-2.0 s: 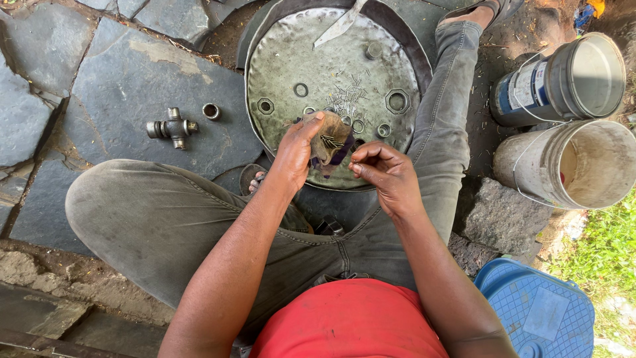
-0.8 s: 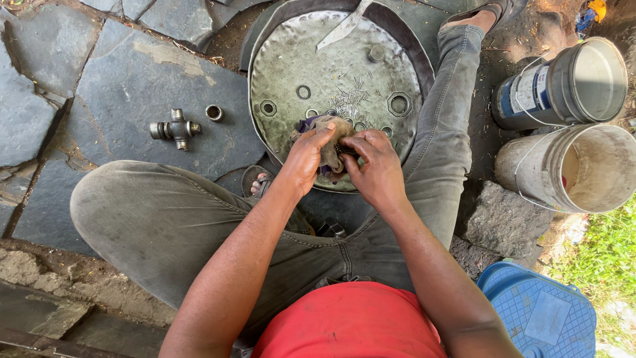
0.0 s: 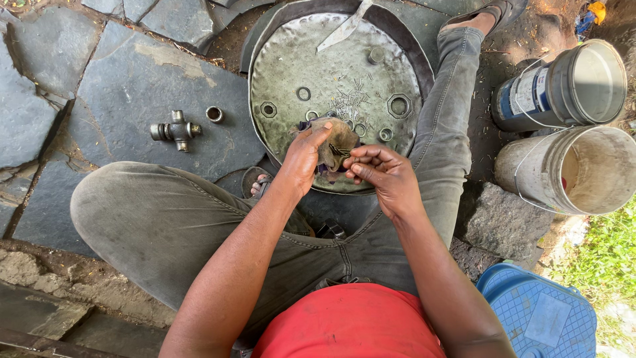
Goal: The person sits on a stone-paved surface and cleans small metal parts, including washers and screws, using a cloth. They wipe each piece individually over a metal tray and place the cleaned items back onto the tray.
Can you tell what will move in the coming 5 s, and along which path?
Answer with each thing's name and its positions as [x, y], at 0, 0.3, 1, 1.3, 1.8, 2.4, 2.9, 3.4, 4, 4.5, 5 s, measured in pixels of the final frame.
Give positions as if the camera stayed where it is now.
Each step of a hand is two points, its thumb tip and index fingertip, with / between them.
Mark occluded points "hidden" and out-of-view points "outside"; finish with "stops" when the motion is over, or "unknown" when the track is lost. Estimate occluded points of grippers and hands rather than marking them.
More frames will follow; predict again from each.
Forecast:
bunch of small steel needle rollers: [338, 152] [337, 150] [336, 149] [336, 148] [336, 147] [326, 139] [330, 146] [339, 153] stops
small steel needle roller: [351, 163] [357, 172] [363, 172] [362, 174] [351, 182] [358, 171] [359, 162] hidden hidden hidden hidden
small steel needle roller: hidden hidden hidden hidden hidden hidden hidden hidden [363, 146] [358, 161] [354, 167]
left hand: [328, 123]/[339, 128] [325, 123]/[335, 126] [325, 122]/[331, 124] [324, 122]/[327, 124] [325, 121]/[331, 124] [313, 114]/[323, 117] [318, 120]/[329, 123] [332, 129]/[345, 135] [336, 131]/[343, 133] [335, 129]/[344, 132] [332, 127]/[339, 130]
right hand: [357, 165]/[355, 153] [363, 173]/[356, 161] [370, 166]/[363, 163] [369, 168]/[362, 164] [358, 182]/[356, 170] [365, 176]/[360, 168] [361, 166]/[359, 156] [348, 158]/[348, 147] [367, 146]/[362, 128] [366, 161]/[357, 146] [361, 165]/[360, 159]

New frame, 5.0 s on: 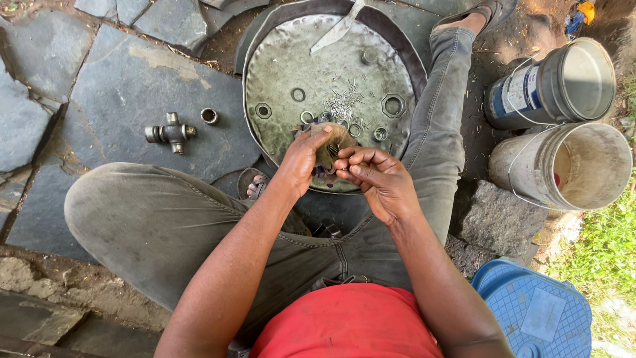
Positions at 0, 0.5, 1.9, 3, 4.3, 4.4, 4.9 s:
brown and purple cloth rag: [330, 148] [330, 145] [329, 147] [314, 136] [334, 144] stops
bunch of small steel needle rollers: [333, 152] [333, 147] hidden [313, 141] [338, 149] stops
small steel needle roller: [350, 166] [350, 159] [345, 147] [374, 141] hidden hidden hidden
left hand: [327, 126]/[334, 129] [327, 124]/[337, 127] [346, 147]/[347, 145] [310, 120]/[311, 120] [327, 131]/[332, 128] [329, 130]/[335, 126] [334, 134]/[338, 131]
right hand: [357, 164]/[356, 158] [354, 166]/[353, 144] [349, 153]/[350, 144] [377, 145]/[373, 135] [352, 159]/[354, 149] stops

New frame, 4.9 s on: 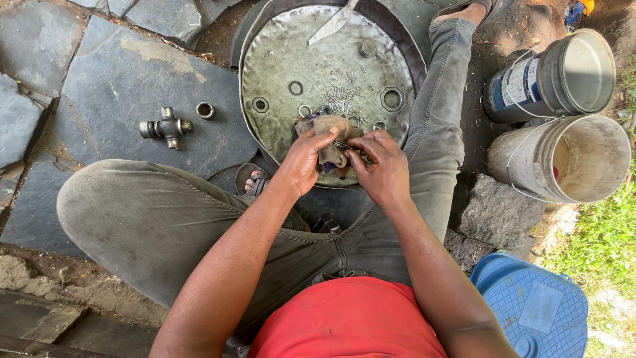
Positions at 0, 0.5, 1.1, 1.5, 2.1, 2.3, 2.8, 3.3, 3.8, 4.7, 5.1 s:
left hand: [332, 128]/[336, 125] [345, 147]/[344, 139] [332, 131]/[333, 128] [332, 131]/[333, 126] [332, 129]/[335, 126] [331, 129]/[336, 128] [331, 129]/[334, 124] [327, 125]/[322, 123] [330, 128]/[332, 127] [330, 124]/[333, 123] [327, 122]/[330, 122]
right hand: [349, 153]/[353, 141] [354, 151]/[354, 141] [368, 146]/[361, 135] [366, 149]/[361, 140] [355, 159]/[356, 149] [355, 158]/[356, 149] [366, 150]/[361, 141] [356, 149]/[355, 139] [345, 150]/[350, 141] [376, 146]/[372, 137] [374, 142]/[373, 134]

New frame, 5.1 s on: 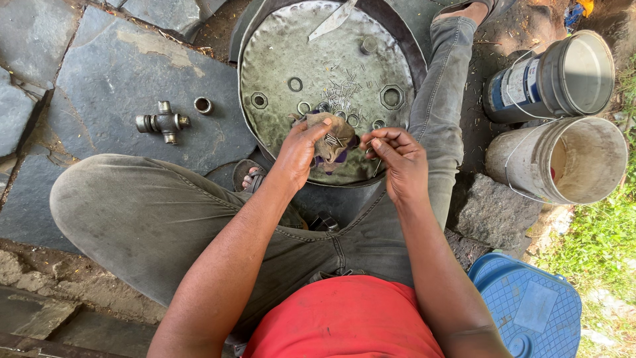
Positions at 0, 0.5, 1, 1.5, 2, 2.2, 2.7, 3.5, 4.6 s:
small steel needle roller: hidden hidden hidden [348, 144] [366, 145] [366, 147] [366, 150] [377, 135] hidden
left hand: [328, 120]/[330, 120] [327, 119]/[334, 118] [335, 127]/[341, 129] [333, 125]/[336, 128] [333, 125]/[334, 128] [333, 125]/[328, 128] [334, 126]/[339, 130] [327, 122]/[331, 123] [334, 126]/[341, 132]
right hand: [375, 142]/[374, 134] [373, 140]/[372, 131] [342, 156]/[345, 143] [358, 149]/[358, 140] [370, 149]/[365, 136] [372, 149]/[364, 137] [373, 151]/[366, 142] [384, 135]/[380, 127] [341, 159]/[340, 147]

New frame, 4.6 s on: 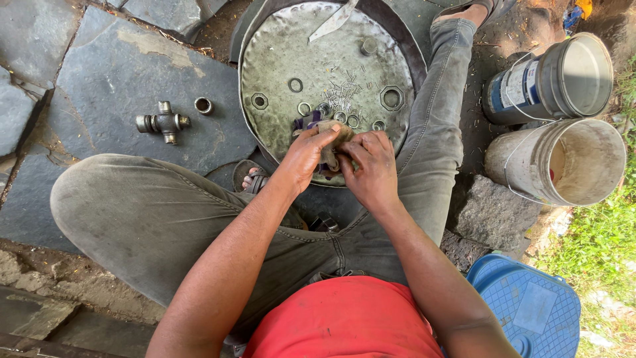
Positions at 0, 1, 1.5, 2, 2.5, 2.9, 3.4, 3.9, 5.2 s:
small steel needle roller: hidden [367, 143] [370, 144] [349, 152] [379, 138] hidden hidden hidden hidden
small steel needle roller: hidden hidden hidden hidden hidden hidden hidden [364, 144] [352, 156]
left hand: [335, 126]/[342, 132] [334, 127]/[337, 130] [334, 126]/[341, 131] [335, 127]/[338, 129] [333, 125]/[336, 128] [329, 124]/[335, 124] [332, 125]/[340, 130] [332, 125]/[328, 126] [332, 125]/[312, 128]
right hand: [342, 159]/[341, 147] [369, 148]/[366, 132] [376, 144]/[366, 135] [356, 159]/[358, 153] [382, 138]/[376, 129] [381, 144]/[380, 123] [342, 158]/[343, 146] [367, 149]/[365, 135] [360, 158]/[361, 149]

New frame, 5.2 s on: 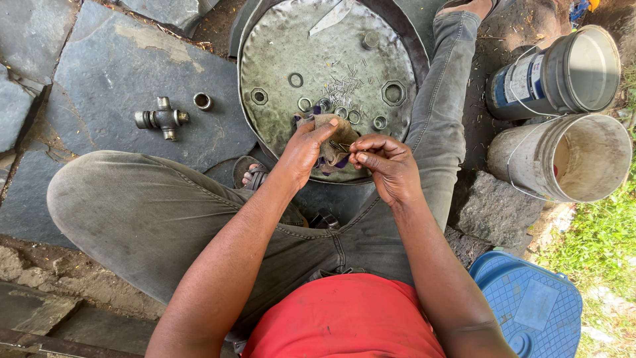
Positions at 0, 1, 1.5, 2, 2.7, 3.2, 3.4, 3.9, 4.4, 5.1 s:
brown and purple cloth rag: [334, 140] [332, 138] [330, 138] [334, 141] [334, 141] [333, 140] [330, 140] [302, 180] [309, 199] [311, 182]
bunch of small steel needle rollers: [339, 147] [332, 143] [336, 146] [338, 147] [336, 146] [338, 146] [330, 144] [304, 189] [311, 202] [311, 189]
small steel needle roller: hidden hidden hidden [360, 143] [368, 144] [353, 157] [355, 157] [352, 175] [346, 179] [355, 157]
left hand: [333, 122]/[314, 125] [327, 121]/[330, 121] [334, 124]/[336, 123] [336, 126]/[332, 127] [335, 125]/[335, 124] [334, 123]/[322, 123] [326, 123]/[331, 121] [283, 172]/[290, 165] [293, 182]/[310, 174] [294, 168]/[307, 158]
right hand: [361, 155]/[363, 146] [383, 133]/[379, 120] [346, 156]/[348, 144] [362, 146]/[361, 136] [375, 143]/[367, 136] [360, 156]/[362, 146] [359, 162]/[360, 150] [356, 178]/[356, 172] [349, 182]/[349, 177] [357, 162]/[357, 156]

